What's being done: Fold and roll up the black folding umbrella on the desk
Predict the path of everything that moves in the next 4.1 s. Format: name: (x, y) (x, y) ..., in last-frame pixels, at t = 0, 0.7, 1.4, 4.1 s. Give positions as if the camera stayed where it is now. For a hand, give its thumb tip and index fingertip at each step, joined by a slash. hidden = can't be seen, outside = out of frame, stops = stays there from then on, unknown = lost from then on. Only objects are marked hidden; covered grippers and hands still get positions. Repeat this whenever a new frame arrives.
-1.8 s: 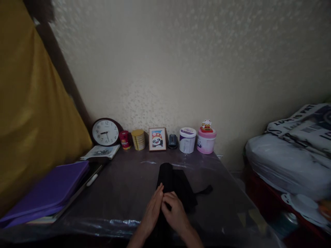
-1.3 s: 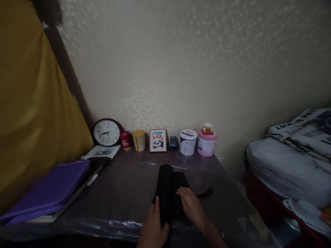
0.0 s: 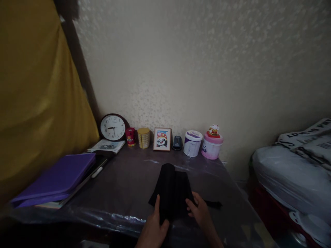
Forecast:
left hand: (164, 219)/(156, 195) (166, 220)/(157, 198) (166, 223)/(157, 204) (162, 215)/(164, 215)
right hand: (186, 198)/(187, 193) (159, 193)/(159, 183) (156, 197)/(153, 194) unknown

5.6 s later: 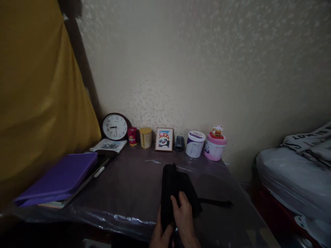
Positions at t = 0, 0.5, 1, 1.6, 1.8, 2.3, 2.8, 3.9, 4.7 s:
left hand: (172, 220)/(163, 208) (172, 220)/(160, 208) (171, 228)/(166, 213) (172, 189)/(179, 189) (171, 182)/(177, 180) (164, 187)/(166, 180) (171, 220)/(165, 199) (171, 223)/(161, 201) (170, 225)/(160, 203)
right hand: (173, 196)/(174, 192) (168, 202)/(163, 195) (163, 209)/(159, 205) (167, 209)/(162, 202) (166, 206)/(162, 210) (167, 206)/(163, 208) (187, 201)/(186, 194) (181, 199)/(182, 198) (167, 200)/(162, 196)

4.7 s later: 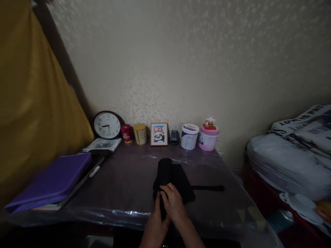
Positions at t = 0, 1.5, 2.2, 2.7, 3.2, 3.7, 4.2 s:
left hand: (168, 213)/(157, 194) (167, 209)/(157, 192) (166, 206)/(156, 192) (165, 206)/(156, 192) (162, 205)/(154, 192) stops
right hand: (164, 191)/(159, 188) (168, 163)/(166, 160) (185, 176)/(184, 173) (174, 187)/(179, 180) (167, 185)/(168, 175) (177, 176)/(173, 173) (171, 168)/(171, 162)

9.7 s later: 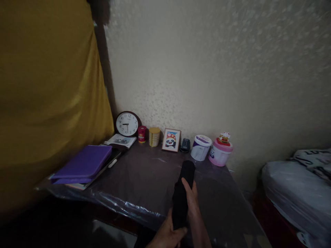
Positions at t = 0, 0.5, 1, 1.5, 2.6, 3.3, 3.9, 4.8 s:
black folding umbrella: (182, 194) (179, 193) (179, 193) (179, 193) (170, 193) stops
left hand: (185, 228)/(181, 211) (179, 229)/(172, 203) (181, 227)/(173, 203) (181, 224)/(175, 203) (156, 216)/(165, 192) (155, 215)/(165, 195) (158, 219)/(163, 193) (158, 218)/(162, 194)

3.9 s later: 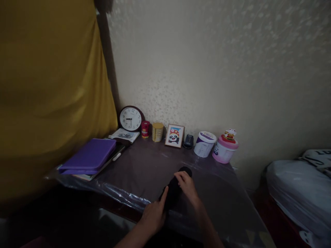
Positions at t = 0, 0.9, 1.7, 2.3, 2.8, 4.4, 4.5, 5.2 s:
black folding umbrella: (174, 189) (174, 188) (171, 187) (171, 183) (171, 167) (177, 176) (177, 176) (185, 188)
left hand: (161, 211)/(166, 187) (161, 210)/(166, 188) (160, 194)/(157, 186) (149, 201)/(157, 181) (158, 192)/(156, 187) (173, 201)/(172, 197) (174, 202)/(172, 194) (171, 210)/(169, 191)
right hand: (177, 175)/(175, 177) (175, 181)/(171, 178) (203, 190)/(201, 188) stops

